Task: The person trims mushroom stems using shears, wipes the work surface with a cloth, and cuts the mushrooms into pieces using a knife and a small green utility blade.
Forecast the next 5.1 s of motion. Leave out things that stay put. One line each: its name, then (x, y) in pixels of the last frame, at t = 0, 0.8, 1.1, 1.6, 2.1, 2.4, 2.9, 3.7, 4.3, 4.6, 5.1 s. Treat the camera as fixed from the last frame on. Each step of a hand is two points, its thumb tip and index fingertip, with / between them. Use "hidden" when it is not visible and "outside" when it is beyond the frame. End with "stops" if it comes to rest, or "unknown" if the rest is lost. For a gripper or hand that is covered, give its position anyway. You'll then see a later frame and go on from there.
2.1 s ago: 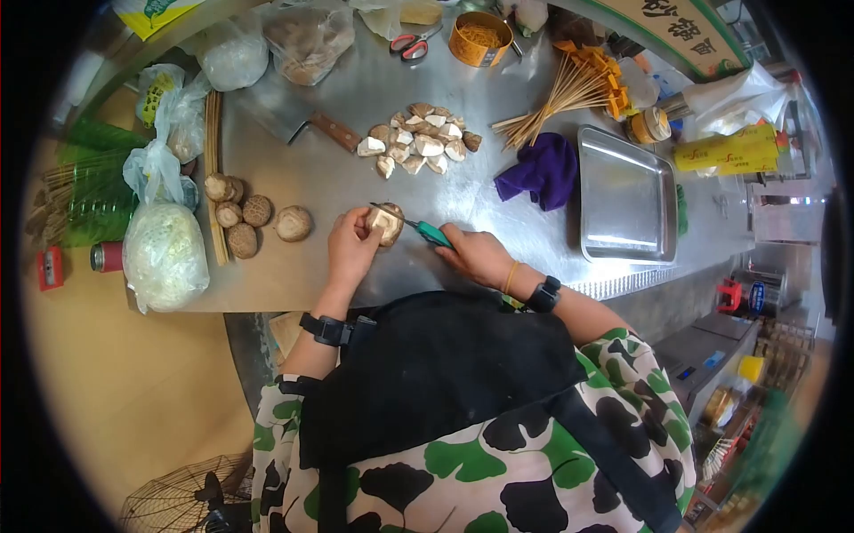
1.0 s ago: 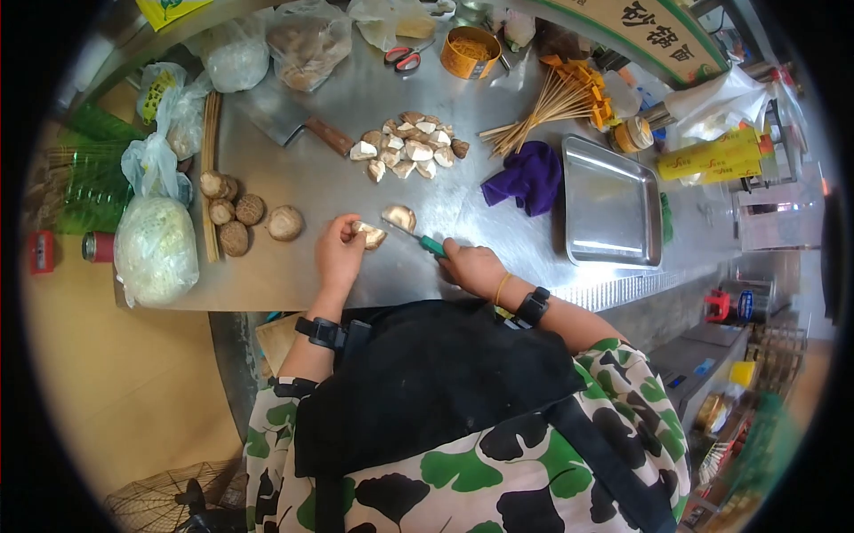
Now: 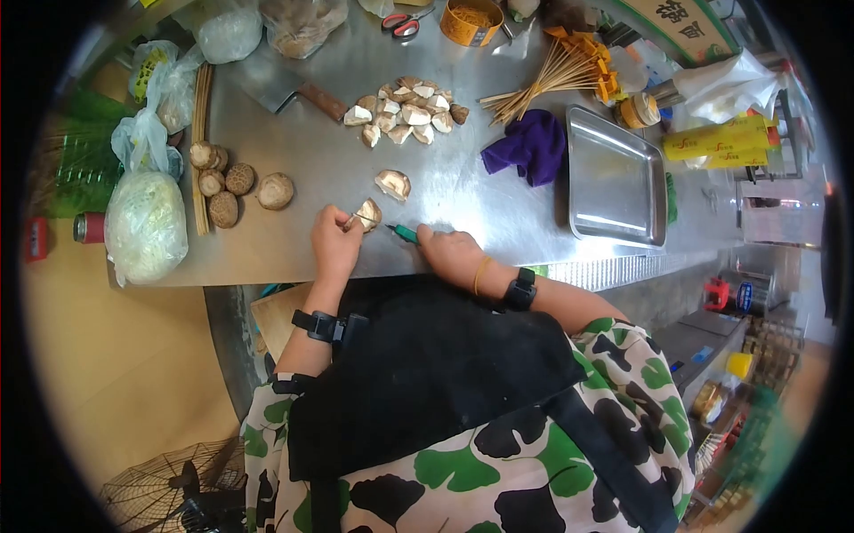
green utility knife: (404, 233) (455, 220) (435, 210) (429, 210) (458, 223) (486, 221) (509, 206) (511, 199) (515, 201) (518, 202) (525, 202)
shiitake mushroom: (367, 215) (321, 199) (321, 199) (321, 199) (321, 199) (321, 199) (321, 199) (321, 199) (335, 164) (352, 110) (341, 84)
left hand: (354, 223)/(345, 226) (399, 194)/(382, 178) (385, 199)/(375, 185) (384, 199)/(374, 189) (380, 199)/(371, 181) (410, 206)/(418, 169) (388, 125)/(392, 99) (304, 176)/(296, 146) (340, 175)/(334, 141) (353, 120)/(344, 94) (442, 206)/(458, 175)
right hand: (431, 252)/(431, 243) (460, 241)/(473, 233) (444, 230)/(456, 225) (441, 229)/(451, 223) (468, 242)/(476, 233) (489, 244)/(497, 237) (507, 222)/(503, 229) (504, 217)/(505, 224) (505, 217)/(506, 224) (507, 215)/(507, 223) (513, 218)/(515, 226)

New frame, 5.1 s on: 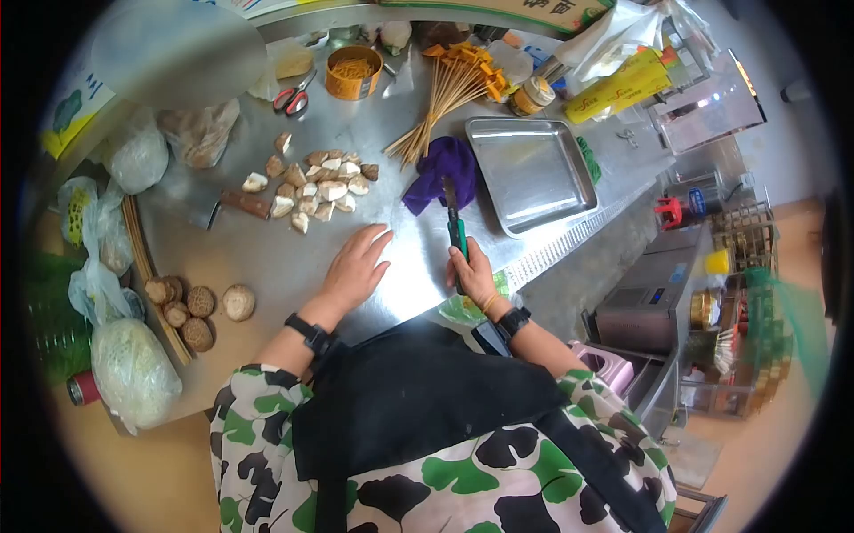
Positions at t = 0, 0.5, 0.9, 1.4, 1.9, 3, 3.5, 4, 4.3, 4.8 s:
green utility knife: (456, 231) (518, 261) (494, 236) (485, 239) (489, 239) (530, 211) (512, 211) (515, 194) (471, 196) (342, 282)
purple cloth: (443, 175) (447, 181) (324, 289) (377, 269) (387, 320) (483, 187) stops
shiitake mushroom: (237, 302) (237, 302) (237, 302) (237, 302) (237, 302) (237, 302) (237, 302) (237, 297) (291, 278) (302, 277)
left hand: (386, 266)/(389, 235) (455, 198)/(462, 191) (319, 290)/(309, 282) (386, 282)/(378, 262) (392, 331)/(374, 319) (349, 264)/(344, 239) (233, 354)/(223, 341) (251, 311)/(228, 292) (301, 296)/(275, 262) (308, 298)/(280, 274)
right hand: (451, 249)/(454, 254) (510, 279)/(509, 280) (490, 251)/(489, 256) (480, 254)/(480, 256) (486, 251)/(485, 254) (523, 209)/(516, 215) (514, 205)/(508, 209) (500, 209)/(498, 209) (466, 214)/(472, 218) (357, 297)/(362, 285)

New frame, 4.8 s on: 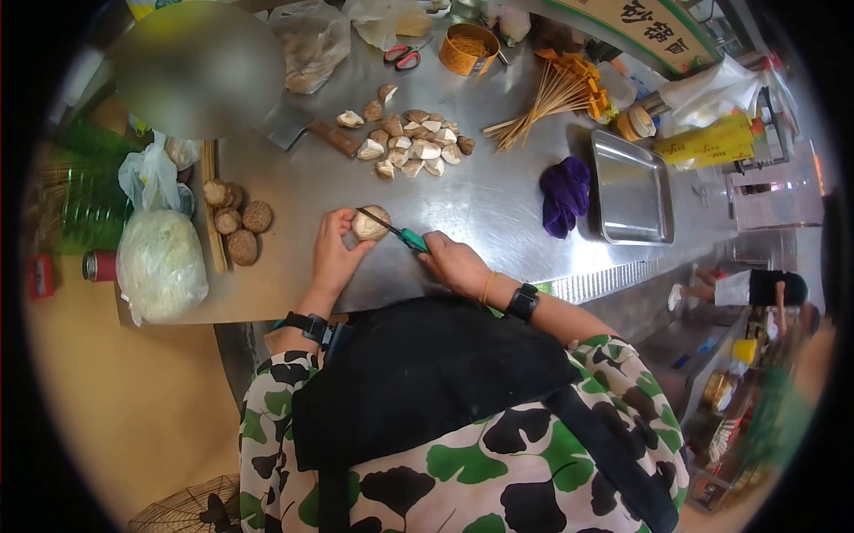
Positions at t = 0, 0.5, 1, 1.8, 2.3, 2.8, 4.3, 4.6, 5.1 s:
green utility knife: (411, 239) (406, 241) (426, 247) (404, 251) (424, 255) (447, 267) (516, 251) (505, 238) (483, 234)
shiitake mushroom: (371, 223) (370, 223) (376, 224) (373, 225) (375, 227) (380, 221) (454, 162) (410, 180) (413, 198)
left hand: (371, 245)/(351, 212) (370, 244)/(348, 216) (372, 246)/(355, 217) (362, 252)/(354, 237) (356, 255)/(355, 240) (351, 229)/(351, 225) (466, 187)/(470, 170) (362, 216)/(358, 206) (404, 209)/(410, 192)
right hand: (422, 257)/(430, 248) (418, 257)/(427, 250) (442, 267)/(448, 259) (418, 267)/(426, 258) (439, 272)/(446, 263) (453, 283)/(465, 274) (514, 267)/(521, 260) (505, 256)/(513, 251) (483, 253)/(491, 247)

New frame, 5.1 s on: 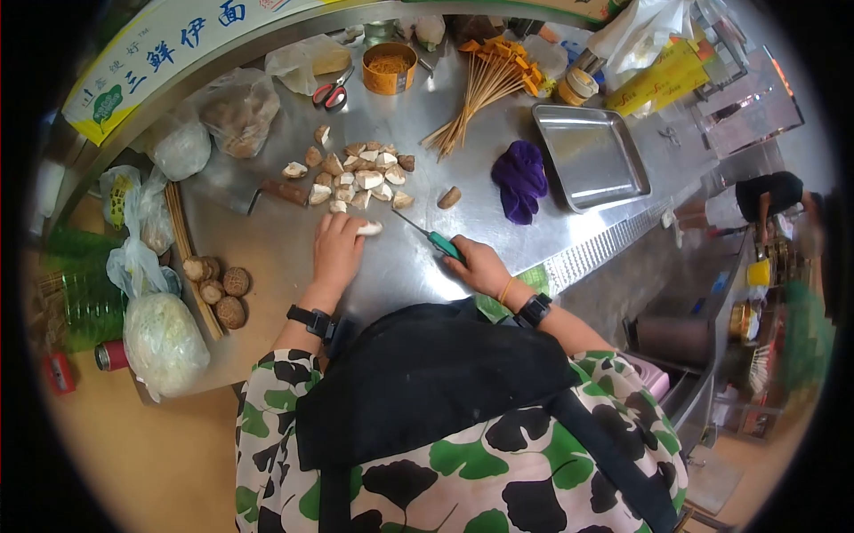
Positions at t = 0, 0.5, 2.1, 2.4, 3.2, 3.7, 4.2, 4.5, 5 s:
green utility knife: (442, 244) (422, 255) (498, 269) (521, 262) (524, 250) (526, 243) (704, 170) (535, 221) (427, 258)
shiitake mushroom: (367, 228) (376, 242) (368, 218) stops
left hand: (360, 241)/(361, 224) (369, 255)/(363, 237) (307, 190)/(288, 189) (278, 219)/(262, 211) unknown
right hand: (446, 262)/(454, 253) (428, 274)/(439, 267) (494, 285)/(501, 280) (522, 272)/(524, 269) unknown

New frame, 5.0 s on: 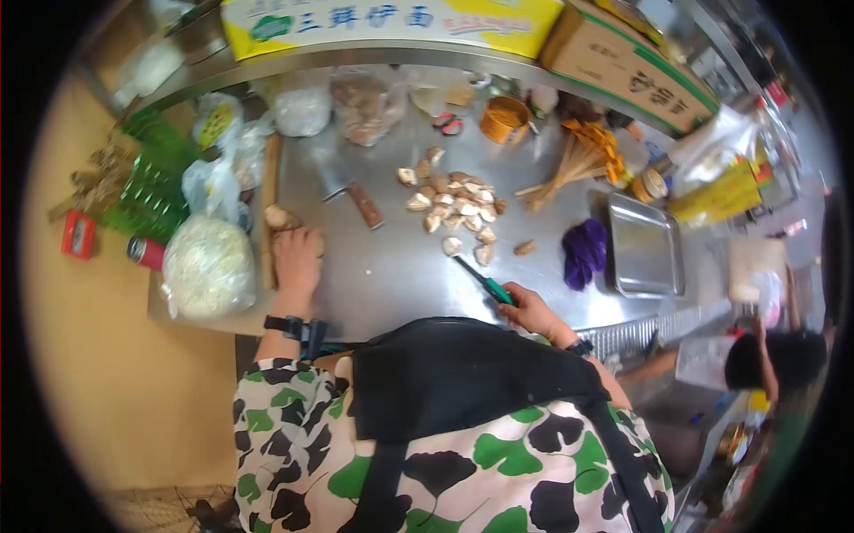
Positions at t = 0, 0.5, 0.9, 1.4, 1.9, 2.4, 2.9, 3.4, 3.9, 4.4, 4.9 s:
green utility knife: (495, 289) (483, 280) (473, 286) (462, 289) (460, 286) (447, 282) (443, 282) (458, 291) (442, 298) (442, 299) (468, 284)
shiitake mushroom: (307, 237) (385, 253) (412, 269) (410, 270) (410, 269) (410, 268) (411, 267) (411, 266) (408, 273) (409, 274) (420, 261)
left hand: (318, 256)/(315, 231) (376, 249)/(382, 240) (409, 267)/(408, 250) (407, 269)/(405, 253) (406, 268)/(405, 254) (408, 270)/(398, 253) (408, 270)/(395, 258) (407, 271)/(397, 261) (398, 277)/(391, 280) (398, 279)/(391, 281) (417, 263)/(408, 255)
right hand: (499, 308)/(497, 297) (490, 297)/(490, 284) (477, 300)/(487, 297) (469, 302)/(478, 297) (468, 298)/(477, 293) (455, 296)/(466, 290) (452, 295)/(461, 291) (465, 304)/(473, 299) (449, 311)/(459, 306) (454, 314)/(463, 309) (471, 300)/(481, 296)

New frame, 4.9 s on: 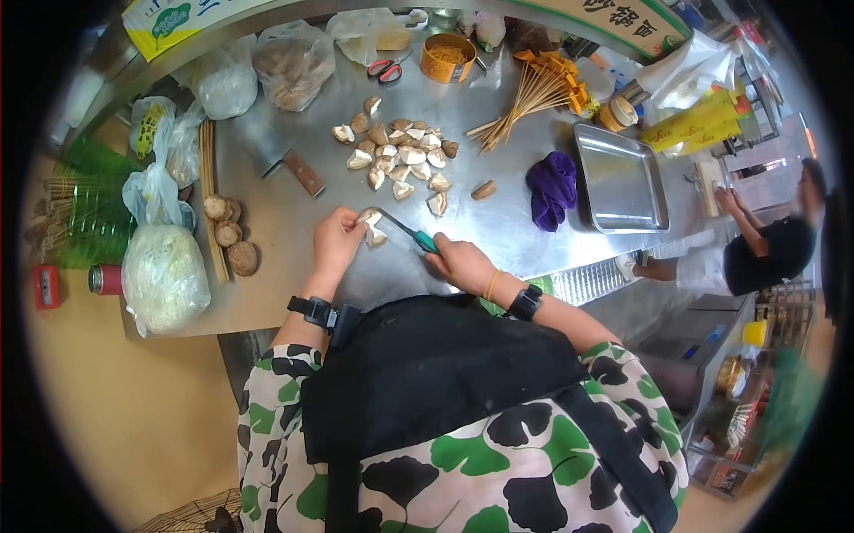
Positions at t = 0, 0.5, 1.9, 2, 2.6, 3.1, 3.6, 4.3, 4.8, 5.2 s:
green utility knife: (423, 240) (409, 240) (454, 201) (434, 193) (416, 236) (424, 228) (430, 237) (441, 238) (434, 254) (421, 260)
shiitake mushroom: (371, 223) (374, 223) (347, 246) (368, 227) hidden hidden hidden hidden hidden hidden
shiitake mushroom: (216, 208) (216, 208) (216, 208) (216, 208) (215, 209) (218, 208) (301, 229) (292, 225) stops
shiitake mushroom: (243, 259) (243, 259) (243, 259) (243, 259) (243, 259) (243, 259) (243, 259) (244, 259) (391, 243) (387, 242)
left hand: (366, 226)/(355, 218) (374, 232)/(359, 228) (358, 260)/(344, 224) (375, 237)/(364, 204) (216, 215)/(198, 203) (219, 208)/(207, 197) (277, 223)/(269, 215) (249, 264)/(237, 244) (380, 241)/(376, 226) (373, 240)/(365, 234)
right hand: (429, 258)/(440, 251) (418, 255)/(428, 248) (450, 221)/(465, 194) (435, 215)/(446, 191) (427, 246)/(420, 234) (429, 243)/(427, 233) (433, 253)/(436, 250) (445, 254)/(447, 253) (439, 271)/(450, 266) (429, 277)/(441, 270)

